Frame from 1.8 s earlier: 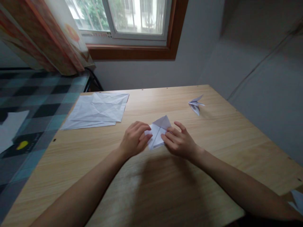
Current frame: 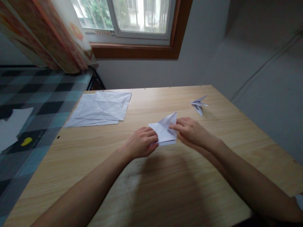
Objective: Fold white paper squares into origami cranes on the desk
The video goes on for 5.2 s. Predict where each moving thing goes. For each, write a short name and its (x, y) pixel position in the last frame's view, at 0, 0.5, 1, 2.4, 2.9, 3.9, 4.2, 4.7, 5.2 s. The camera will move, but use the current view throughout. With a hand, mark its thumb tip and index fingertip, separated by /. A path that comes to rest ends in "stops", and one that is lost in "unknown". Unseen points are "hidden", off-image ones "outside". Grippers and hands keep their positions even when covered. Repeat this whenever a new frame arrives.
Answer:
left hand: (158, 144)/(156, 144) (158, 142)/(156, 144) (157, 141)/(157, 141) (159, 144)/(158, 139) (161, 146)/(157, 139) (155, 136)/(156, 134) (155, 135)/(155, 136) (157, 137)/(153, 139) (156, 138)/(156, 126)
right hand: (178, 129)/(170, 129) (174, 132)/(175, 131) (173, 125)/(174, 124) (159, 150)/(160, 127) (164, 146)/(164, 126) (169, 133)/(168, 134) (169, 135)/(169, 135) (169, 131)/(169, 126) (170, 135)/(168, 122)

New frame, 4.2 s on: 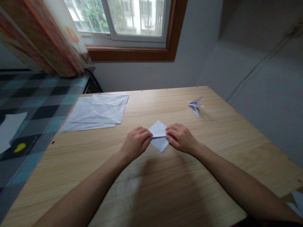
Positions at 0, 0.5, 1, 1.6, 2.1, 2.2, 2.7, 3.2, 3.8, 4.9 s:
partly folded white origami paper: (159, 136) (160, 136) (161, 136) (159, 136) (159, 134) (158, 132) (155, 132) (157, 134) (156, 131) (156, 128)
left hand: (152, 137)/(152, 139) (154, 140)/(151, 142) (153, 140)/(153, 129) (149, 138)/(152, 124) (143, 132)/(148, 134) (140, 131)/(148, 132) (157, 145)/(153, 130) (153, 140)/(150, 135) (146, 138)/(147, 140) (146, 138)/(149, 133)
right hand: (166, 137)/(166, 137) (167, 133)/(166, 128) (167, 137)/(165, 124) (168, 134)/(166, 130) (172, 132)/(168, 134) (170, 134)/(165, 135) (161, 146)/(160, 134) (167, 135)/(164, 137) (151, 151)/(148, 139) (163, 137)/(164, 141)

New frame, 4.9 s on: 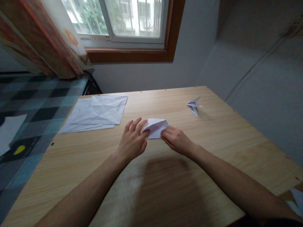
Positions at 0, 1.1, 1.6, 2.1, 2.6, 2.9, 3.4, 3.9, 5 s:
partly folded white origami paper: (155, 129) (153, 126) (151, 128) (151, 131) (156, 129) (156, 128) (157, 130) (156, 132) (158, 137)
left hand: (145, 139)/(148, 133) (148, 132)/(147, 122) (142, 134)/(145, 131) (145, 130)/(147, 125) (156, 148)/(155, 147) (159, 147)/(160, 136) (154, 142)/(155, 143) (155, 144)/(156, 144) (152, 138)/(151, 134)
right hand: (162, 137)/(163, 141) (163, 136)/(158, 136) (163, 138)/(156, 141) (163, 139)/(156, 140) (159, 141)/(153, 134) (162, 139)/(154, 132) (166, 134)/(164, 134) (159, 134)/(160, 134) (164, 130)/(160, 132)

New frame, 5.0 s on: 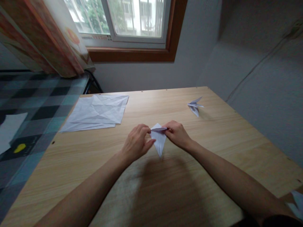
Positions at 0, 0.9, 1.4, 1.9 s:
left hand: (153, 138)/(151, 134) (157, 145)/(152, 144) stops
right hand: (164, 130)/(161, 132) (157, 153)/(156, 131) (166, 154)/(165, 148) (160, 146)/(155, 135)

